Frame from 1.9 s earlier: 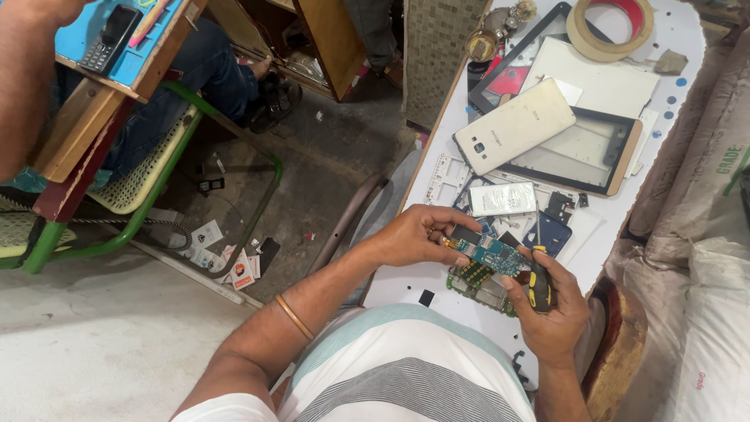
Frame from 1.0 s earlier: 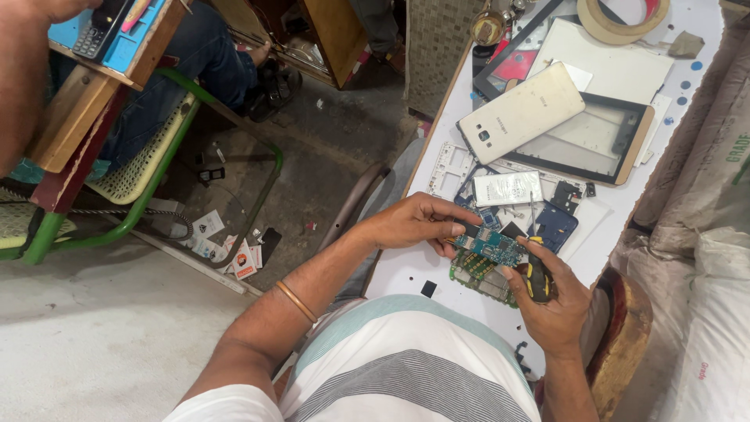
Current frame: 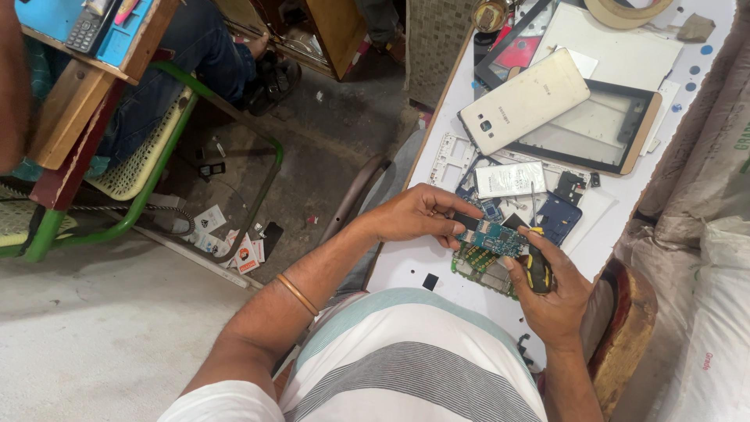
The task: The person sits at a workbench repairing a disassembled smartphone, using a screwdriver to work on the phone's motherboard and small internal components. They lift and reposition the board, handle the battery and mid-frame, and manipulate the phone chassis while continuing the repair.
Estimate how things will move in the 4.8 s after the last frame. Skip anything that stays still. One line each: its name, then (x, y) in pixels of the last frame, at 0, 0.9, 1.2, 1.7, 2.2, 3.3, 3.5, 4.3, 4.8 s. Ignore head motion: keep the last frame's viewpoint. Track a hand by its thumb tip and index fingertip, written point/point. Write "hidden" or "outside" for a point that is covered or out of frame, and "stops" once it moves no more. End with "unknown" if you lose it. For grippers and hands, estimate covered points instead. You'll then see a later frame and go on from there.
blue phone motherboard: (491, 237) (485, 225) (483, 222) (475, 196) (472, 205) (470, 206) (469, 204) (455, 197) (456, 196)
black and yellow screwdriver: (538, 260) (532, 252) (529, 247) (544, 267) (510, 260) (503, 260) (499, 262) (484, 259) (500, 260)
left hand: (460, 231)/(479, 217) (455, 223)/(473, 205) (451, 218)/(470, 202) (446, 198)/(460, 180) (443, 207)/(457, 189) (443, 207)/(456, 190) (442, 205)/(456, 188) (427, 199)/(441, 182) (428, 198)/(441, 182)
right hand: (505, 262)/(531, 234) (498, 252)/(525, 225) (498, 247)/(523, 220) (525, 260)/(536, 241) (488, 255)/(504, 235) (482, 255)/(492, 235) (481, 259)/(490, 238) (466, 256)/(475, 233) (484, 255)/(492, 235)

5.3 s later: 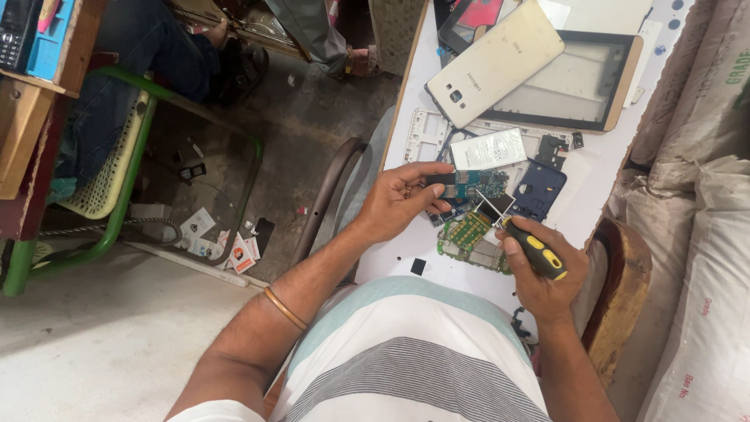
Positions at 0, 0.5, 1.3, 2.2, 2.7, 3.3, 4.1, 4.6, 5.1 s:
blue phone motherboard: (466, 184) (467, 187) (473, 196) (473, 201) (472, 201) (475, 229) (470, 236) stops
black and yellow screwdriver: (529, 243) (530, 247) (544, 253) (545, 263) (553, 276) (534, 256) (521, 260) (518, 258) (515, 258)
left hand: (439, 189)/(449, 169) (438, 193)/(448, 173) (443, 199)/(453, 179) (444, 205)/(454, 185) (443, 205)/(453, 184) (445, 218)/(460, 204) (443, 248)/(464, 215) (440, 246)/(461, 213) (442, 229)/(462, 212)
right hand: (510, 239)/(517, 219) (511, 244)/(520, 224) (523, 248)/(533, 227) (524, 256)/(535, 238) (533, 265)/(541, 249) (495, 262)/(526, 233) (486, 263)/(509, 236) (484, 259)/(504, 234) (484, 259)/(503, 234)

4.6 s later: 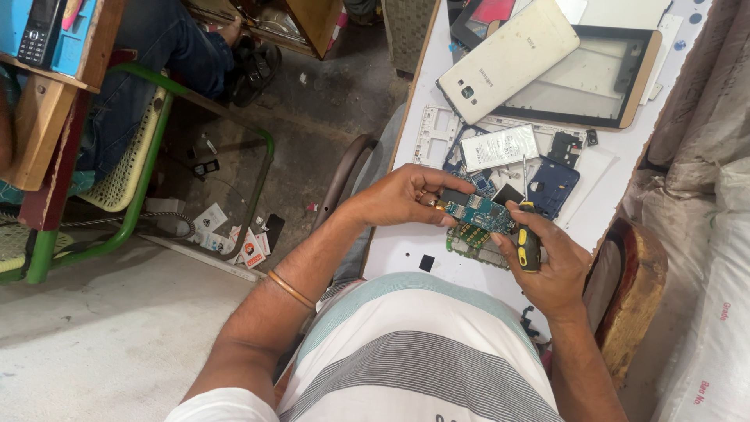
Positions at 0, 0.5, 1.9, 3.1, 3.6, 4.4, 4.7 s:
blue phone motherboard: (478, 212) (479, 212) (479, 177) (479, 181) (478, 180) stops
black and yellow screwdriver: (527, 234) (525, 234) (538, 248) (534, 245) (550, 244) (545, 243) (542, 245)
left hand: (449, 224)/(471, 192) (452, 207)/(471, 191) (453, 186)/(463, 163) (454, 190)/(465, 168) (451, 188)/(461, 166) stops
right hand: (493, 237)/(514, 211) (493, 237)/(513, 210) (514, 243)/(531, 213) (517, 236)/(523, 215) (532, 232)/(540, 210) (522, 234)/(531, 210) (522, 237)/(530, 214)

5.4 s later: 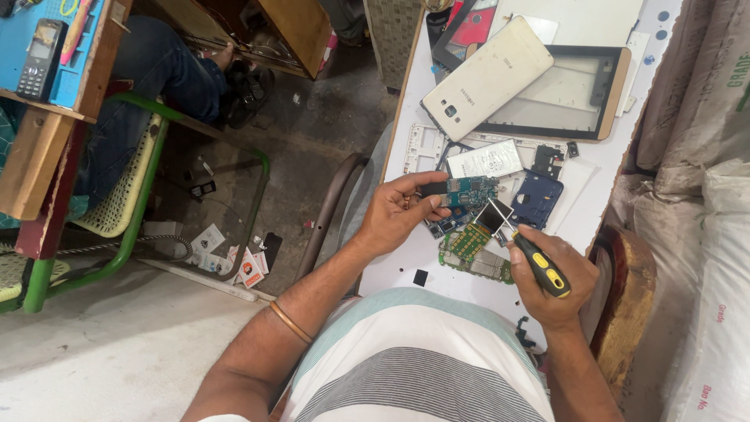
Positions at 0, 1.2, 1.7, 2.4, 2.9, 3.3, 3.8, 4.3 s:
blue phone motherboard: (461, 192) (462, 199) (467, 207) (469, 226) (472, 225) (473, 224) (469, 217) (467, 201)
black and yellow screwdriver: (534, 258) (552, 257) (542, 246) (524, 249) (522, 248) (522, 247) (532, 244) (526, 263)
left hand: (437, 199)/(445, 177) (438, 204)/(448, 182) (441, 210)/(454, 189) (442, 241)/(462, 207) (443, 237)/(462, 206) (445, 225)/(463, 204) (439, 217)/(457, 197) (441, 207)/(455, 185)
right hand: (515, 246)/(523, 225) (530, 245)/(546, 225) (507, 242)/(536, 217) (486, 254)/(507, 222) (488, 250)/(510, 222) (490, 248)/(511, 221) (501, 240)/(528, 215) (507, 258)/(513, 234)

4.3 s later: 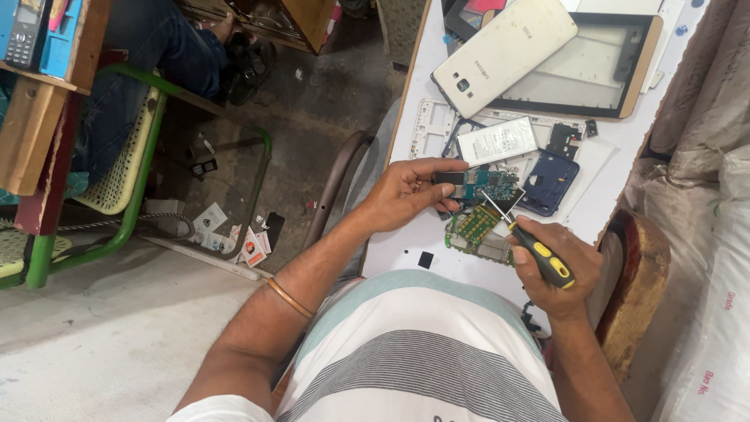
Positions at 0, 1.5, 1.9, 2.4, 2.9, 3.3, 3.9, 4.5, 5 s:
black and yellow screwdriver: (537, 249) (511, 243) (510, 242) (530, 244) (537, 244) (541, 241) (541, 237) (535, 239) (543, 239)
right hand: (517, 244)/(525, 218) (492, 240)/(500, 215) (493, 240)/(499, 216) (512, 234)/(517, 213) (523, 233)/(525, 214) (524, 230)/(529, 210) (522, 227)/(533, 206) (518, 230)/(527, 209) (527, 227)/(533, 208)

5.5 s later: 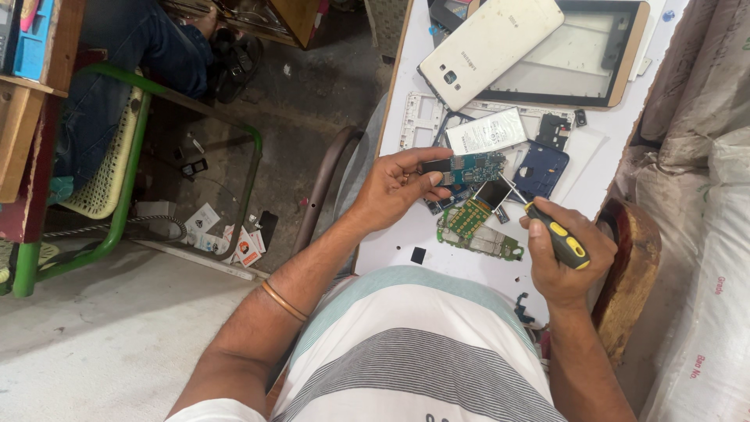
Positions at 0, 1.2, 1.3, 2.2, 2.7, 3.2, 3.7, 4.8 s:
blue phone motherboard: (464, 169) (462, 163) (462, 164) (464, 166) (463, 166) (460, 172) (469, 207) (482, 195)
black and yellow screwdriver: (553, 231) (554, 237) (558, 238) (534, 240) (531, 237) (549, 224) (491, 209) (506, 194)
left hand: (436, 177)/(448, 155) (435, 173)/(445, 149) (435, 173)/(445, 149) (436, 175)/(448, 151) (434, 175)/(446, 152) (431, 178)/(442, 157) (457, 216)/(485, 170) (471, 200)/(489, 179)
right hand: (536, 221)/(540, 201) (537, 223)/(538, 207) (541, 224)/(542, 206) (517, 229)/(522, 208) (514, 228)/(519, 208) (520, 216)/(539, 199) (467, 218)/(481, 196) (473, 185)/(485, 163)

